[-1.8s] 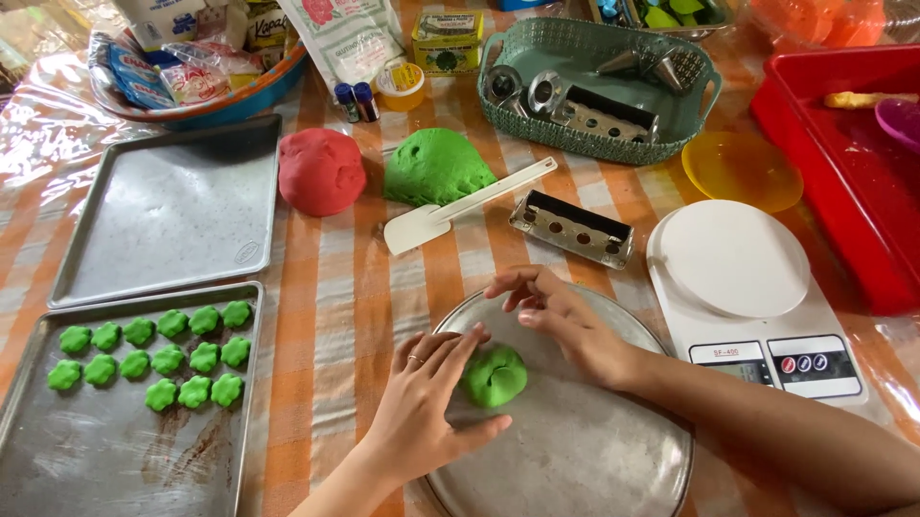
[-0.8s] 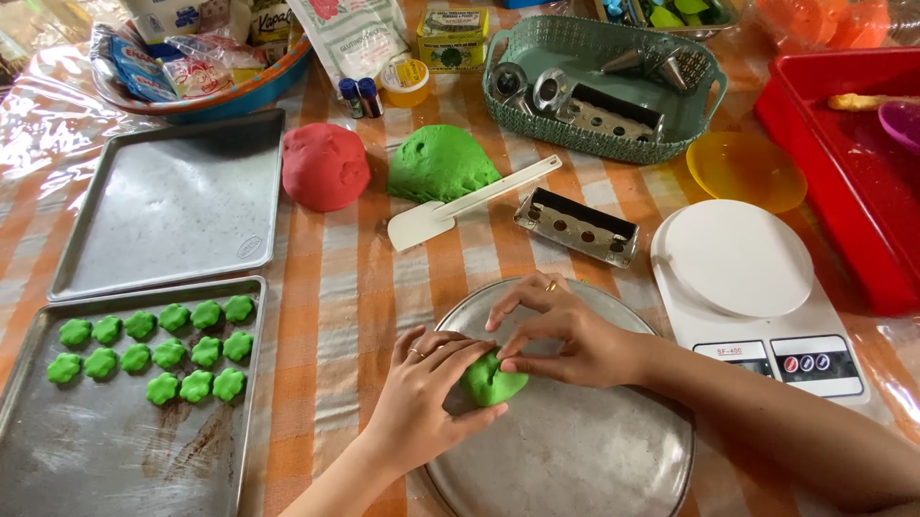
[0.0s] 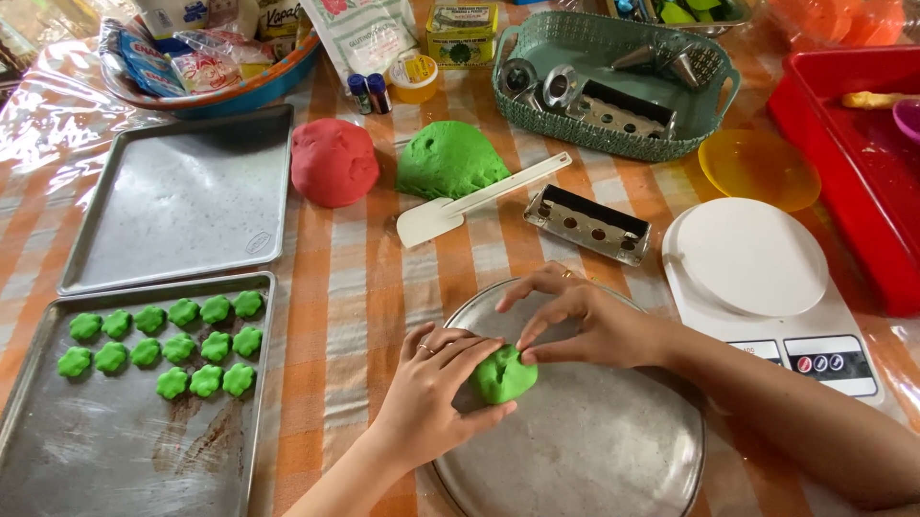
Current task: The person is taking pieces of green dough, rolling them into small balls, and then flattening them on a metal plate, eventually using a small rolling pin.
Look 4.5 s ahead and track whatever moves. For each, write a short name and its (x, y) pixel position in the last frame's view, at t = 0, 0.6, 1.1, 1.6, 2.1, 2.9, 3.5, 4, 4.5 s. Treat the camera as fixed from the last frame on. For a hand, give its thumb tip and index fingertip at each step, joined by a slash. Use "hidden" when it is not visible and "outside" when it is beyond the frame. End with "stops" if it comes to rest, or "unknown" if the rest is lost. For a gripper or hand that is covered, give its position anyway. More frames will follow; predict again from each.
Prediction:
small green dough ball: (505, 373) (500, 373) (494, 377) (506, 376) (578, 371) (530, 355) (500, 345) (569, 329) (502, 405)
left hand: (514, 405)/(502, 345) (513, 401)/(497, 348) (514, 410)/(469, 307) (517, 407)/(485, 336) (532, 463)/(509, 326) (475, 414)/(477, 297) (514, 430)/(487, 297) (501, 436)/(473, 300) (500, 424)/(473, 297)
right hand: (526, 365)/(519, 359) (505, 387)/(487, 354) (488, 374)/(497, 378) (528, 324)/(506, 306) (570, 405)/(553, 371) (463, 422)/(434, 365) (463, 344)/(454, 295) (574, 311)/(554, 288) (501, 431)/(472, 375)

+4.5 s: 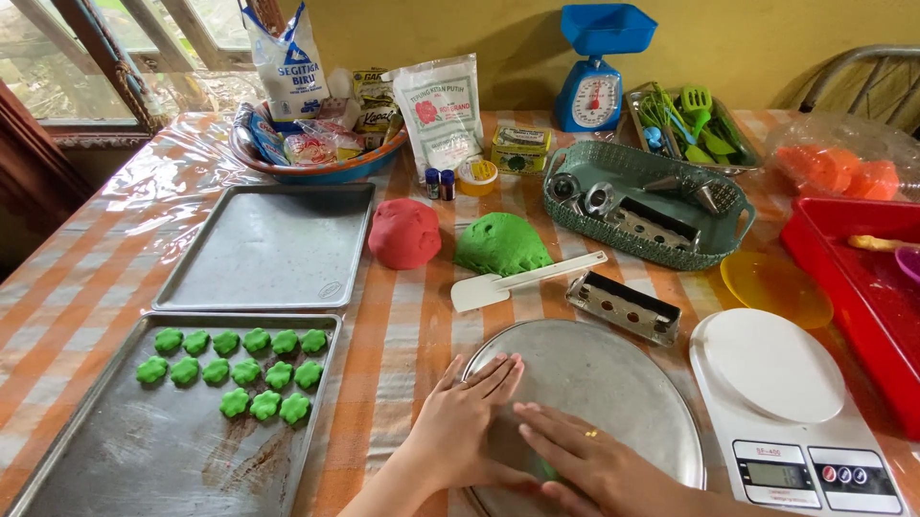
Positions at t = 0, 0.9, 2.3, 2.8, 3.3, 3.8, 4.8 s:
small green dough ball: (543, 462) (613, 443) (562, 433) (561, 441) (594, 429) (556, 414) (570, 454)
left hand: (537, 485)/(521, 361) (547, 500)/(525, 365) stops
right hand: (541, 488)/(520, 427) (598, 441)/(583, 431) (670, 387)/(591, 315) (540, 437)/(548, 432) (590, 385)/(573, 369) (514, 398)/(523, 331) (554, 492)/(540, 463)

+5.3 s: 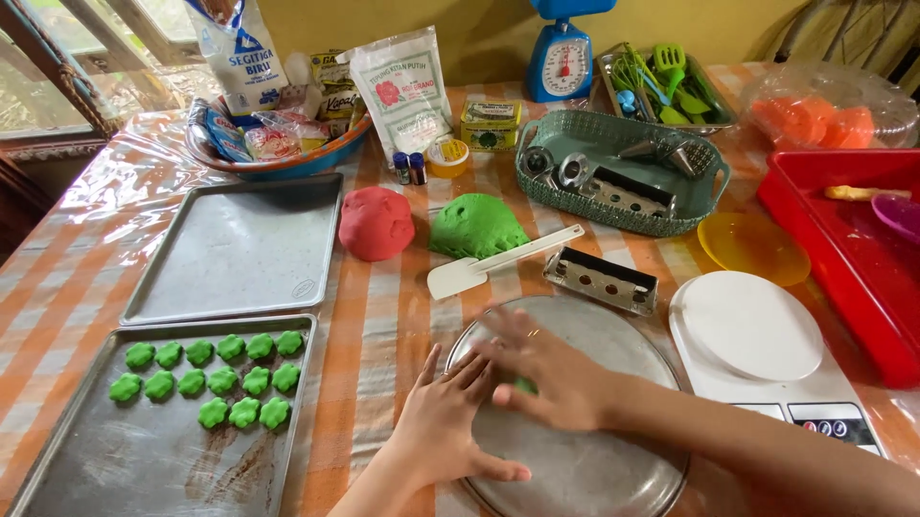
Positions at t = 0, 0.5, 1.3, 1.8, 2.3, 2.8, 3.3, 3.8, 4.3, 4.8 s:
small green dough ball: (526, 386) (591, 384) (585, 376) (561, 384) (538, 391) (591, 389) (568, 389) (545, 389) (597, 397) hidden
left hand: (529, 477)/(510, 350) (529, 477)/(501, 347) (526, 479)/(500, 352) (520, 469)/(501, 351) (524, 484)/(504, 350) (526, 484)/(499, 348) (523, 482)/(500, 352) (522, 480)/(505, 345) (524, 479)/(499, 350) (504, 444)/(499, 354)
right hand: (496, 395)/(465, 340) (566, 403)/(575, 338) (578, 367)/(564, 334) (555, 511)/(511, 467) (503, 403)/(491, 346) (590, 377)/(572, 348) (544, 469)/(517, 431) (509, 391)/(496, 338) (595, 406)/(582, 361) (501, 459)/(480, 407)

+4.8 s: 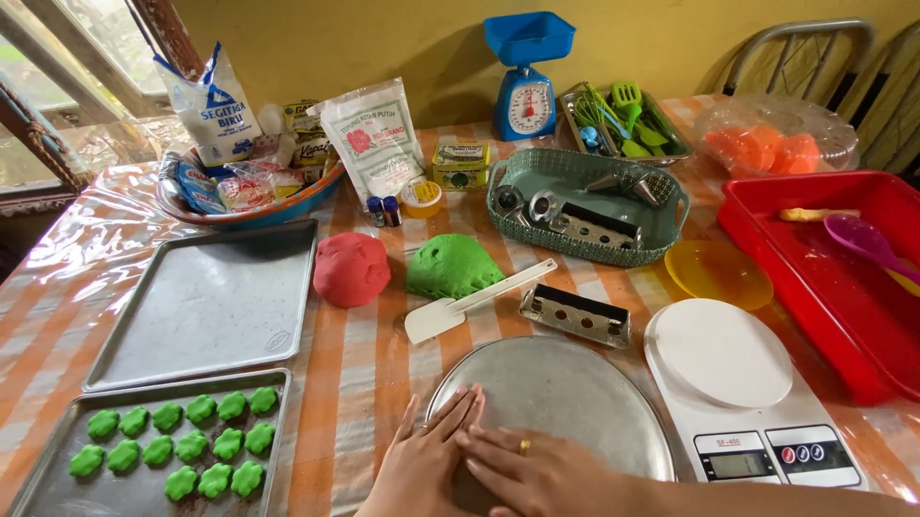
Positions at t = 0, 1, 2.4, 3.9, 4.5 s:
left hand: (493, 492)/(481, 398) (467, 472)/(480, 396) (473, 457)/(481, 398) outside/(480, 389) outside/(480, 392)
right hand: (488, 515)/(464, 459) outside/(507, 480) (496, 482)/(467, 445) outside/(513, 470) outside/(505, 476)

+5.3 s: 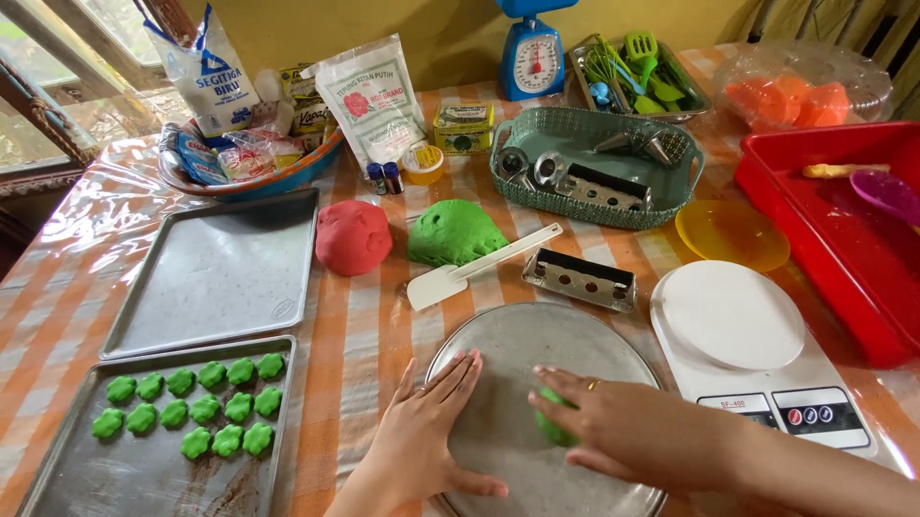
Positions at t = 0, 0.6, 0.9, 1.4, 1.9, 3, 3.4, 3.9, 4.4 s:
small green dough ball: (556, 415) (541, 394) (534, 383) (554, 406) hidden hidden (547, 384) (571, 404) (534, 418)
right hand: (565, 457)/(529, 405) (536, 511)/(498, 453) (515, 385)/(499, 338) (548, 468)/(525, 368) (560, 473)/(509, 444) (497, 507)/(480, 406) (509, 409)/(496, 343) (614, 429)/(534, 377) (535, 447)/(507, 405)

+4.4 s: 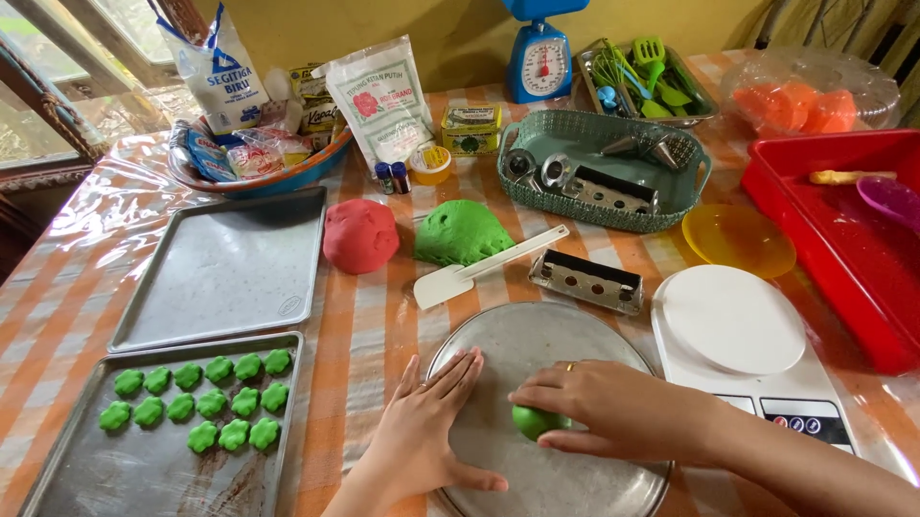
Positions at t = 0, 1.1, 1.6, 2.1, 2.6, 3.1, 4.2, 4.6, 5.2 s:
small green dough ball: (539, 418) hidden hidden hidden hidden hidden (511, 428) (521, 399) (514, 410)
left hand: (506, 489)/(479, 355) (492, 471)/(478, 357) (506, 489)/(479, 356) stops
right hand: (540, 446)/(512, 404) outside/(468, 471) (523, 490)/(488, 460) (515, 484)/(489, 473) (501, 477)/(474, 449) (493, 479)/(468, 430) (517, 498)/(492, 474) (506, 417)/(481, 361) (516, 420)/(482, 399)

